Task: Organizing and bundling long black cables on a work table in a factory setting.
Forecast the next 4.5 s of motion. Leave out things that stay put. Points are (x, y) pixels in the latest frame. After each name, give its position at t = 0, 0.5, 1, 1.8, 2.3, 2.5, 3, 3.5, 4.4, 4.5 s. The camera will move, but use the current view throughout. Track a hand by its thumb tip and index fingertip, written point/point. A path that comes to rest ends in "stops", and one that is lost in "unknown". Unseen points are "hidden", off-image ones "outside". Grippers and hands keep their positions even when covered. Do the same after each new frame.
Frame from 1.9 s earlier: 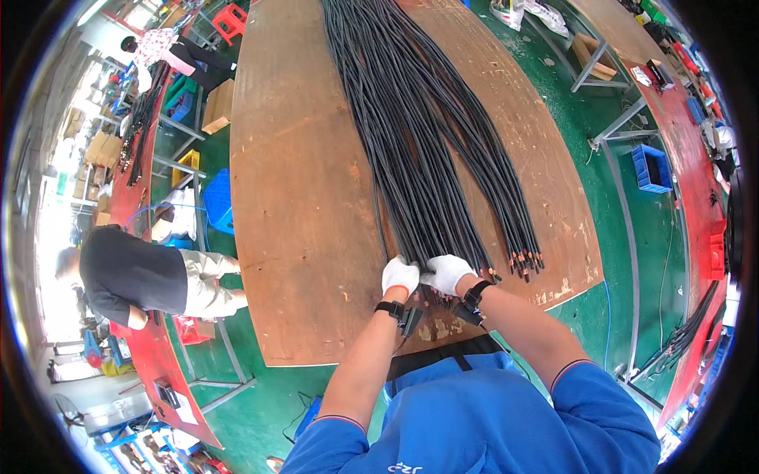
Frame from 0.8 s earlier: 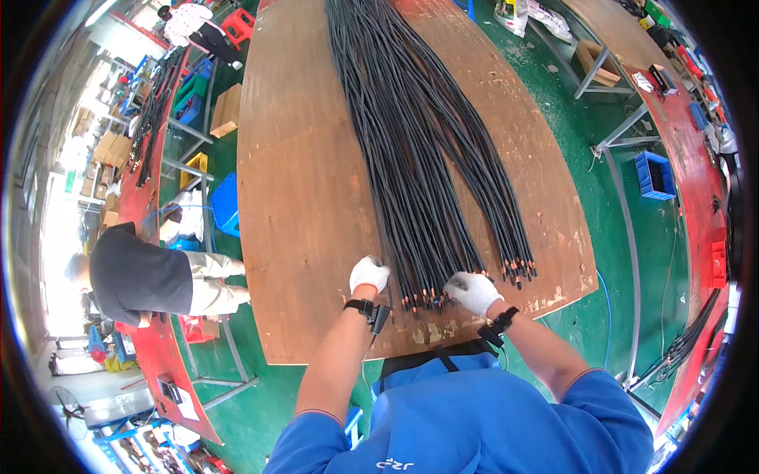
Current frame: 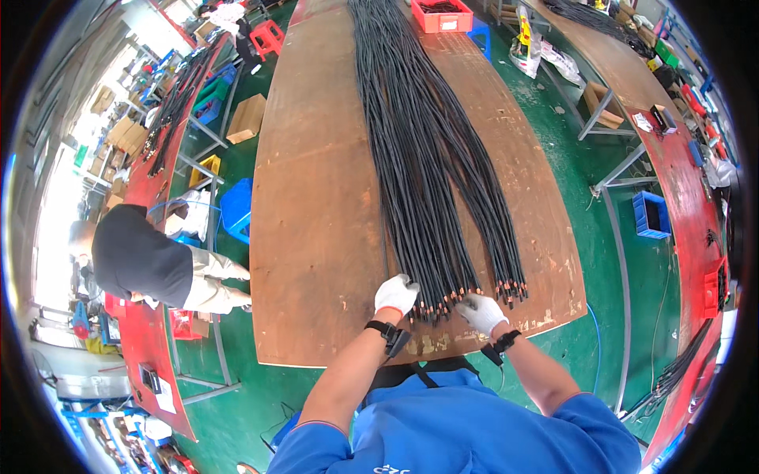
bundle of long black cables: (404, 190) (486, 49) stops
left hand: (416, 284)/(408, 281) (331, 373)/(332, 372) (301, 426)/(304, 427) (239, 315)/(240, 315) (246, 245)/(249, 245) (240, 224)/(242, 226) (230, 180)/(231, 183) (240, 132)/(242, 137) (245, 81)/(246, 86) (246, 80)/(246, 85)
right hand: (458, 307)/(463, 306) (400, 328)/(405, 322) (348, 345)/(368, 307) (319, 315)/(345, 311) (289, 302)/(324, 313) (291, 307)/(325, 320) (307, 176)/(319, 173) (290, 117)/(305, 110) (312, 29)/(319, 27) (309, 25)/(316, 23)

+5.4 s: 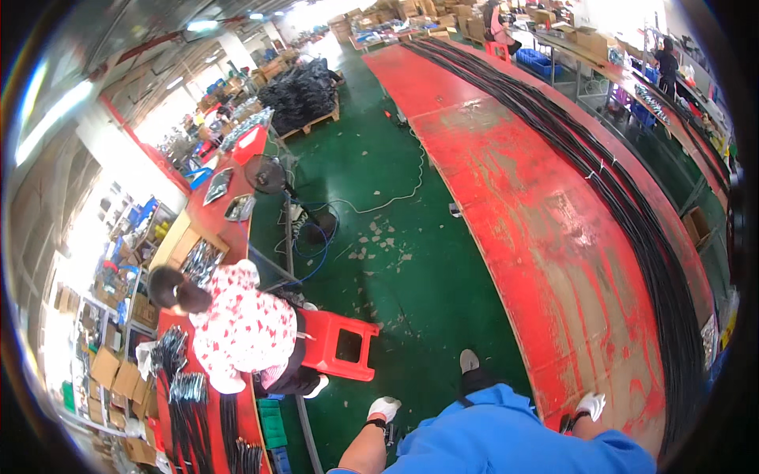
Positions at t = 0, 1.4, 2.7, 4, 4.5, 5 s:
left hand: (400, 401)/(397, 402) (351, 182)/(351, 187) (334, 120)/(334, 125) (335, 83)/(334, 86) (336, 81)/(335, 84) (339, 70)/(338, 73)
right hand: (594, 392)/(596, 395) (452, 135)/(456, 133) (382, 78)/(383, 79) (367, 61)/(368, 62) stops

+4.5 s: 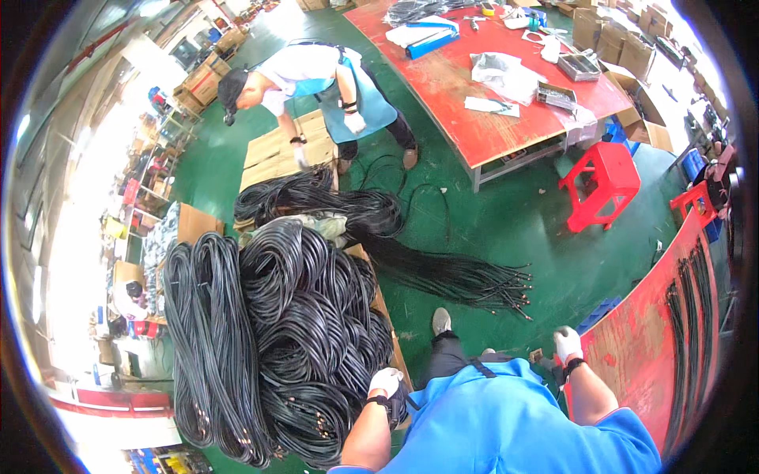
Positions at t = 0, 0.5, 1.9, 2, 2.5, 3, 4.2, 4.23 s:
left hand: (401, 374)/(399, 374) (393, 294)/(389, 294) (400, 333)/(397, 336) (400, 337)/(397, 340) (399, 338)/(395, 339) (398, 333)/(392, 335) (398, 270)/(380, 262) (395, 253)/(375, 243)
right hand: (555, 336)/(557, 333) (537, 322)/(538, 319) (543, 320)/(543, 319) (546, 322)/(546, 322) (538, 319)/(537, 320) (542, 330)/(542, 330) (545, 322)/(544, 322) (546, 321)/(545, 322)

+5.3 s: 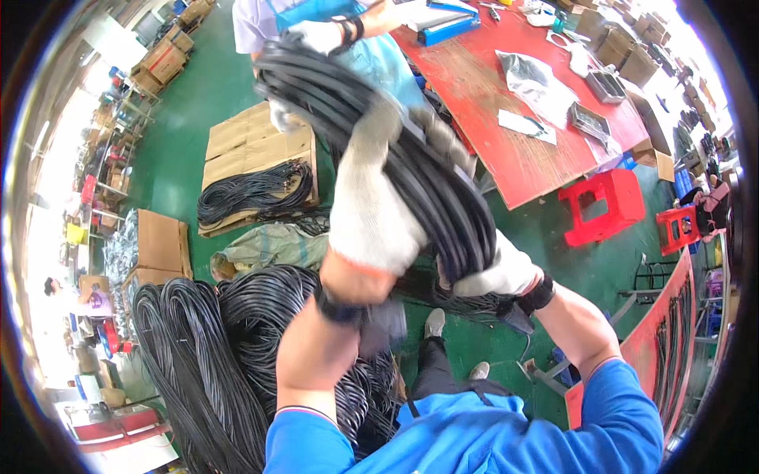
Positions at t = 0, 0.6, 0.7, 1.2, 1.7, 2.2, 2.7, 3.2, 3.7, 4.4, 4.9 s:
twisted bundle of long black cables: (397, 148) (641, 159) (658, 200) (679, 326) (639, 414) (655, 450) hidden hidden outside outside hidden
left hand: (363, 105)/(420, 119) (580, 422)/(600, 395) (601, 437)/(619, 415) unknown

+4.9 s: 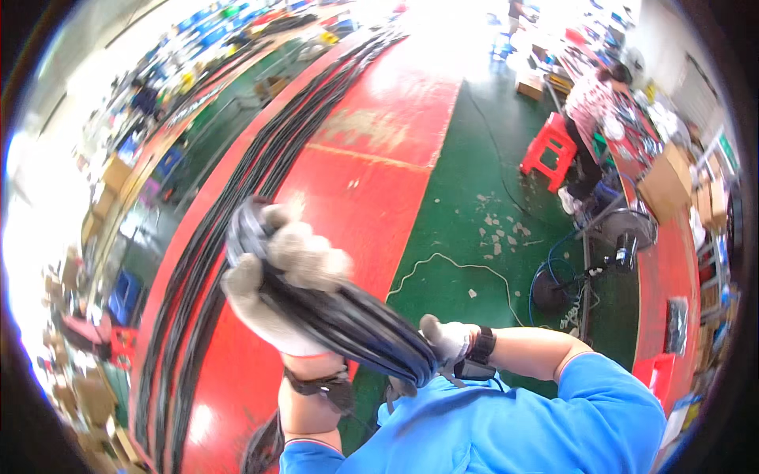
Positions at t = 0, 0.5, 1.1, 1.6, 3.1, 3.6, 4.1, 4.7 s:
twisted bundle of long black cables: (332, 314) (395, 142) (429, 63) (438, 30) (463, 34) (473, 30) (472, 29) (474, 22)
left hand: (237, 262)/(271, 207) (451, 207)/(443, 194) (373, 8)/(384, 13) (451, 33)/(449, 27) (422, 29)/(425, 32) (428, 16)/(430, 18) (434, 23)/(436, 25) (440, 14)/(442, 17)
right hand: (410, 366)/(391, 381) (385, 93)/(386, 117) (477, 112)/(479, 132) (453, 38)/(455, 44) (492, 32)/(491, 41) (495, 30)/(491, 37) (500, 26)/(498, 34) (489, 18)/(487, 22)

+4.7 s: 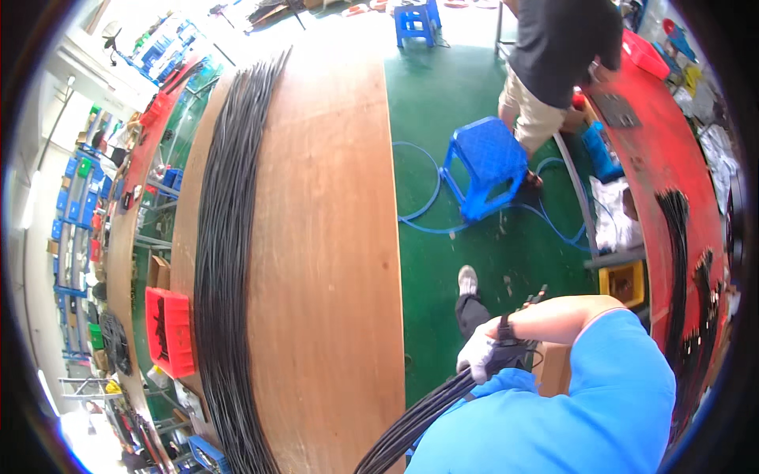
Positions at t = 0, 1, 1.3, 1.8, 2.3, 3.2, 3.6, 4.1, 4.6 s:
twisted bundle of long black cables: (409, 427) (381, 164) (379, 133) (313, 126) (305, 101) (330, 93) (280, 26) (263, 71) (262, 57)
left hand: (287, 468)/(294, 460) (340, 318)/(345, 305) (347, 285)/(351, 276) (335, 93)/(337, 93) (335, 68)/(336, 67) (361, 59)/(365, 62) (325, 41)/(326, 41) (317, 58)/(319, 57) (307, 55)/(309, 55)
right hand: (486, 384)/(471, 387) (398, 64)/(399, 88) (387, 50)/(389, 72) (353, 31)/(359, 42) (355, 36)/(351, 48) (378, 38)/(377, 49) (336, 20)/(338, 25) (333, 44)/(332, 53) (317, 31)/(320, 40)

